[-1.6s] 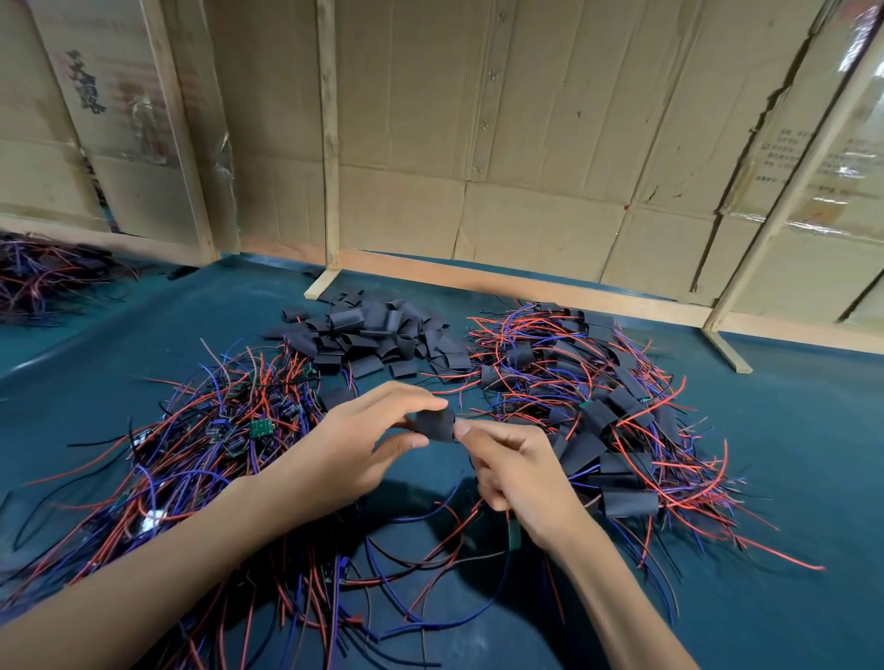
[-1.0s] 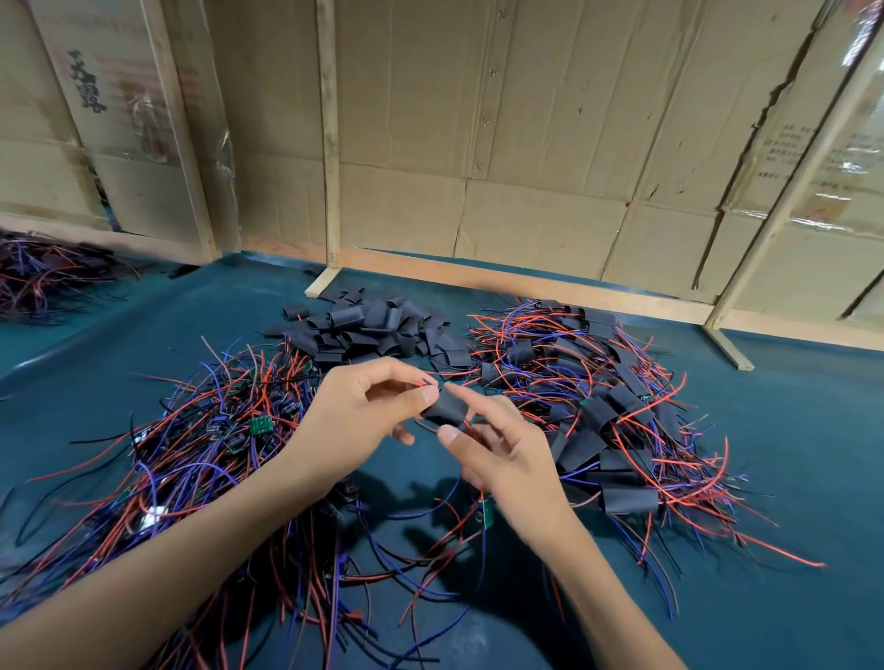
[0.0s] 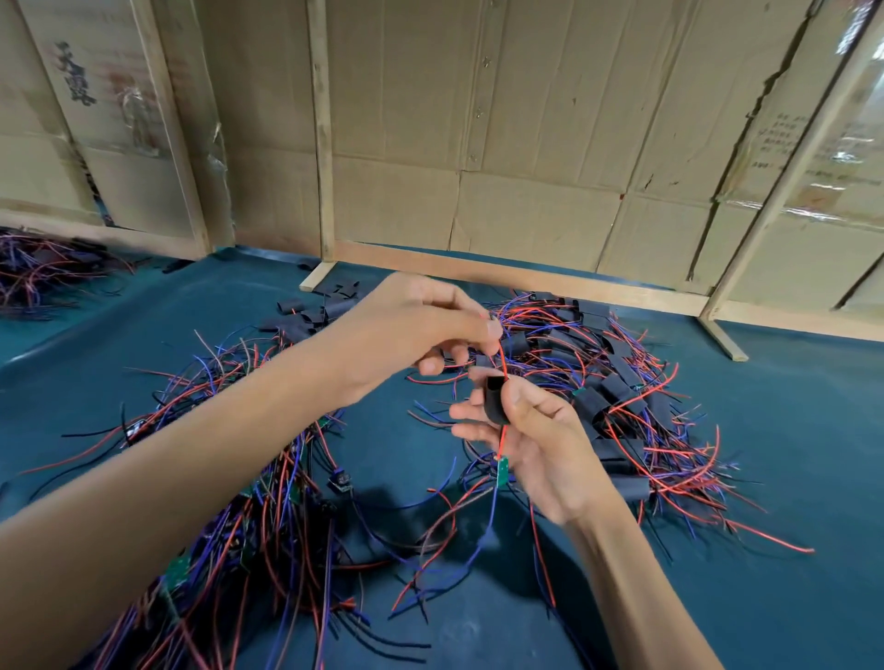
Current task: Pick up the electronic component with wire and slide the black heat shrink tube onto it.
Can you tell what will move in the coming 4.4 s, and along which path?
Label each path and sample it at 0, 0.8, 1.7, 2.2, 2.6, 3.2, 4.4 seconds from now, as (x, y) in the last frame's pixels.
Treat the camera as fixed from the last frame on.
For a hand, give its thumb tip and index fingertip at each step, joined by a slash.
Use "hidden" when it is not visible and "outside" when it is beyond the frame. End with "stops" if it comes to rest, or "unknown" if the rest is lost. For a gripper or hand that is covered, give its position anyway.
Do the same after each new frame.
black heat shrink tube: (496, 399) (494, 407) (495, 392) (487, 394) (470, 393) hidden hidden
small circuit board with wires: (501, 471) (498, 433) (483, 413) (477, 411) (462, 406) hidden hidden
black heat shrink tube: (331, 385) (331, 385) (331, 385) (331, 385) (331, 385) hidden (475, 397)
left hand: (494, 332)/(489, 341) (480, 359)/(447, 342) (485, 428)/(488, 442) (474, 419)/(473, 417) (464, 409)/(459, 416) (325, 380)/(322, 382) (335, 480)/(374, 458)
right hand: (500, 386)/(466, 378) (498, 379)/(476, 385) (503, 373)/(485, 375) (501, 373)/(476, 374) (472, 379)/(448, 389) (561, 369)/(545, 366) (468, 412)/(470, 380)

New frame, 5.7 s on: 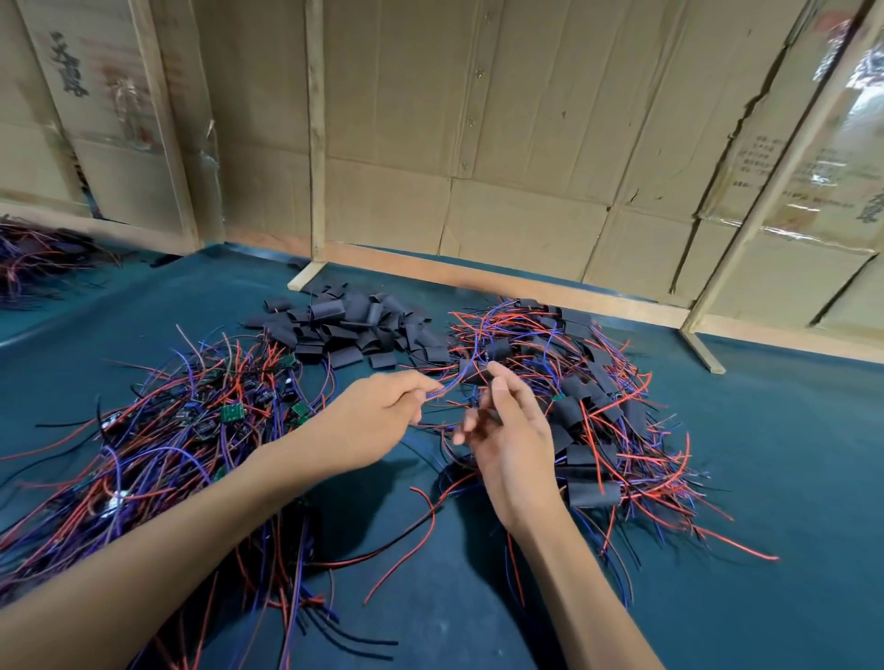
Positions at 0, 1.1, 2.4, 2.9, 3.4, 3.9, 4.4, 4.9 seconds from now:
black heat shrink tube: (488, 401) (476, 425) (505, 414) (500, 431) (492, 430) (488, 422) (458, 399) (457, 400)
small circuit board with wires: (412, 407) (400, 436) (430, 417) (440, 425) (441, 428) (436, 428) (432, 428) (428, 427)
left hand: (418, 387)/(446, 395) (410, 439)/(417, 453) (435, 408)/(446, 404) (442, 409)/(456, 405) (440, 418)/(458, 412) (468, 458)/(474, 402) (431, 422)/(459, 377) (440, 419)/(446, 367)
right hand: (489, 384)/(477, 369) (438, 406)/(428, 415) (465, 395)/(477, 427) (532, 382)/(463, 402) (503, 381)/(473, 422) (451, 403)/(468, 416) (468, 387)/(454, 380) (455, 404)/(460, 381)

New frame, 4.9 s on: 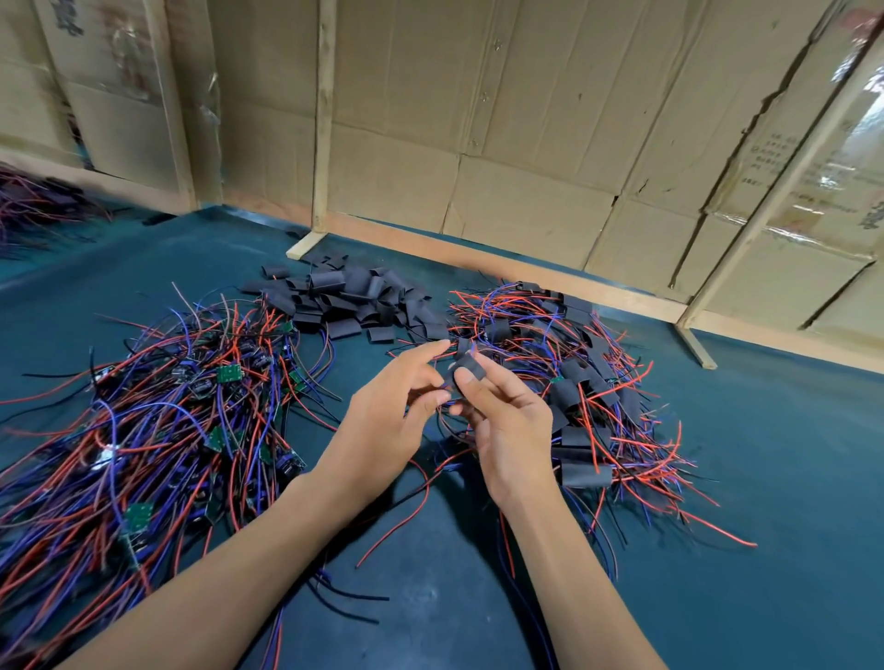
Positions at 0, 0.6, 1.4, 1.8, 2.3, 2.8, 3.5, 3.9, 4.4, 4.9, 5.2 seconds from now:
black heat shrink tube: (460, 373) (534, 353) (479, 369) (466, 384) (556, 363) hidden hidden hidden hidden hidden hidden
small circuit board with wires: (427, 401) (436, 409) (461, 390) (456, 399) (548, 371) hidden hidden hidden hidden hidden hidden
black heat shrink tube: (381, 333) (381, 333) (381, 333) (381, 333) (381, 333) (391, 356) (407, 392) (445, 375) (376, 450) stops
small circuit board with wires: hidden hidden hidden hidden hidden hidden hidden hidden (296, 331) (366, 232) (412, 265)
left hand: (440, 392)/(451, 340) (426, 409)/(419, 412) (449, 395)/(445, 415) (450, 400)/(433, 431) (364, 364)/(346, 341) (376, 335)/(373, 332) (396, 411)/(404, 413) (264, 389)/(263, 338) (305, 336)/(318, 308) (367, 251)/(392, 231) (420, 280)/(425, 257)
right hand: (456, 378)/(462, 356) (526, 358)/(536, 343) (475, 373)/(473, 365) (468, 383)/(456, 371) (552, 376)/(556, 363) (609, 364)/(621, 372) (402, 405)/(398, 393) (448, 380)/(433, 379) (386, 438)/(388, 396) (373, 455)/(376, 419) (371, 460)/(371, 433)

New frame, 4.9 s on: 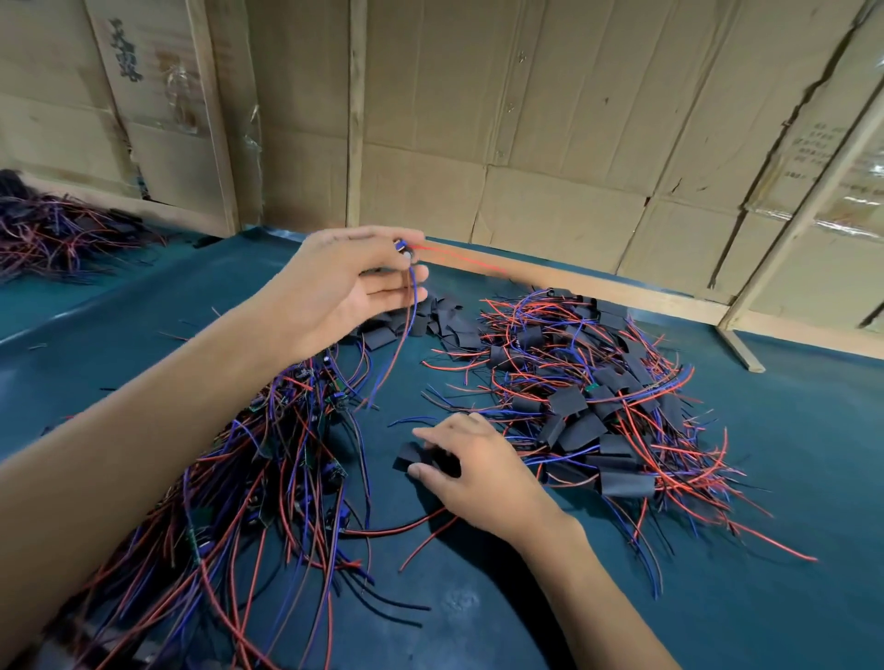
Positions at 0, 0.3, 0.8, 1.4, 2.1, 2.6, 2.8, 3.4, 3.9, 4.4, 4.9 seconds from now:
black heat shrink tube: (412, 457) (413, 462) (441, 465) (478, 416) (450, 410) (453, 416) (456, 412) (461, 410) (460, 417) (484, 410) (517, 392)
small circuit board with wires: (402, 249) (445, 277) (428, 337) (376, 358) (370, 358) (371, 363) (375, 361) (387, 361) (384, 369) (408, 358) (452, 364)
left hand: (403, 266)/(426, 246) (453, 291)/(457, 269) (424, 327)/(448, 320) (373, 324)/(385, 357) (369, 329)/(377, 366) (364, 330)/(376, 366) (369, 328)/(382, 366) (383, 319)/(395, 360) (382, 330)/(392, 369) (446, 329)/(495, 350) (455, 331)/(483, 370)
right hand: (411, 462)/(413, 427) (410, 467)/(409, 441) (414, 475)/(429, 459) (461, 425)/(476, 399) (460, 418)/(461, 395) (461, 414)/(460, 394) (466, 408)/(464, 390) (467, 406)/(466, 392) (465, 411)/(465, 391) (480, 404)/(492, 387) (509, 390)/(529, 369)

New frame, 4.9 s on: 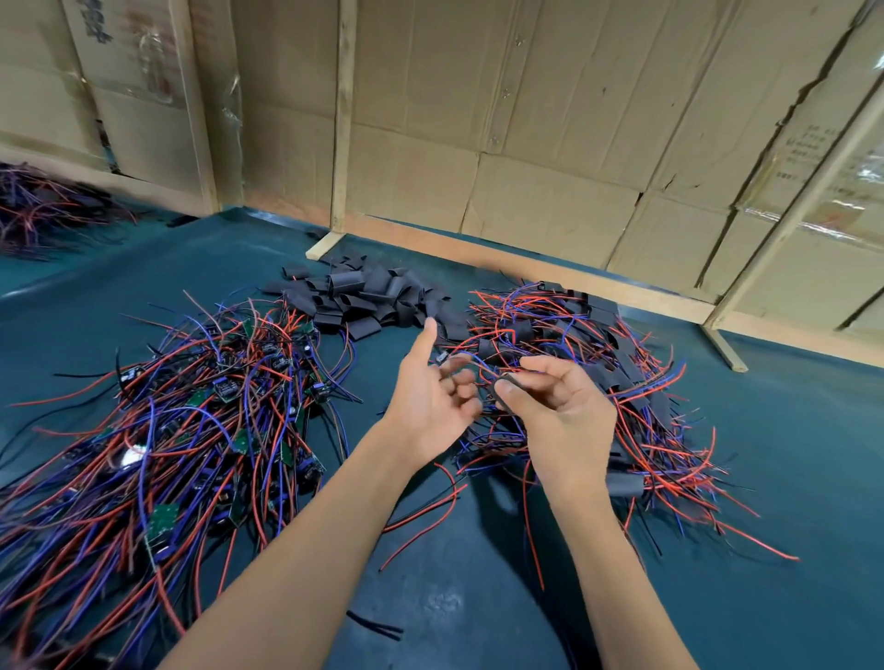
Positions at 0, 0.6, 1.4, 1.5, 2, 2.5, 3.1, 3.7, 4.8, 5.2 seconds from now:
black heat shrink tube: (508, 387) (500, 384) (508, 378) (512, 372) (631, 371) (636, 368) hidden hidden hidden hidden
small circuit board with wires: (441, 356) (489, 352) (495, 367) (497, 364) (618, 373) hidden hidden hidden hidden hidden
black heat shrink tube: (363, 327) (363, 327) (363, 327) (363, 327) (396, 315) (428, 303) (499, 399) (493, 411) (531, 390) (535, 382)
small circuit board with wires: hidden hidden hidden hidden hidden hidden hidden (331, 387) (461, 337) (407, 307)
left hand: (445, 322)/(472, 364) (483, 340)/(491, 347) (498, 371)/(513, 365) (496, 368)/(515, 356) (363, 337)/(353, 316) (431, 302)/(421, 322) (506, 431)/(485, 421) (315, 398)/(344, 385) (463, 337)/(478, 325) (417, 313)/(420, 290)
right hand: (499, 385)/(521, 364) (483, 393)/(509, 346) (492, 386)/(513, 351) (497, 382)/(511, 351) (619, 381)/(624, 363) (523, 397)/(522, 373) (510, 412)/(505, 374) (496, 411)/(502, 387) (540, 396)/(537, 372) (541, 392)/(546, 367)

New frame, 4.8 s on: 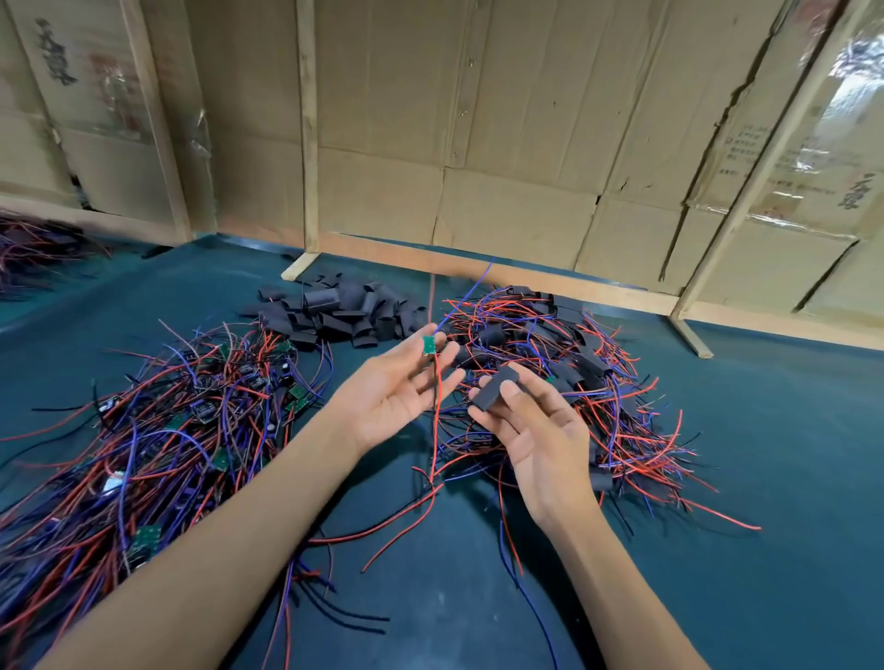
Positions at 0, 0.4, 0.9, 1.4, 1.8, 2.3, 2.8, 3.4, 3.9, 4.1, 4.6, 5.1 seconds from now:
black heat shrink tube: (495, 388) (495, 381) (497, 380) (476, 389) (469, 399) (486, 391) (480, 394) (510, 375) (510, 376) (509, 376) (497, 383) (512, 381)
small circuit board with wires: (430, 344) (375, 320) (407, 335) (436, 357) (422, 363) (435, 372) (410, 370) (383, 355) (372, 356) (370, 357) (384, 369) (402, 388)
left hand: (431, 344)/(445, 331) (385, 324)/(387, 303) (416, 341)/(414, 311) (447, 362)/(443, 347) (440, 358)/(448, 370) (454, 372)/(472, 377) (444, 364)/(463, 372) (454, 362)/(461, 362) (457, 367)/(458, 358) (458, 367)/(457, 358) (474, 387)/(478, 372) (418, 360)/(455, 401)
right hand: (505, 394)/(502, 372) (505, 390)/(510, 366) (507, 386)/(512, 366) (483, 394)/(477, 368) (481, 394)/(455, 384) (498, 385)/(471, 374) (493, 390)/(469, 375) (523, 381)/(519, 375) (525, 384)/(525, 370) (517, 389)/(521, 372) (505, 394)/(510, 381) (522, 390)/(529, 381)

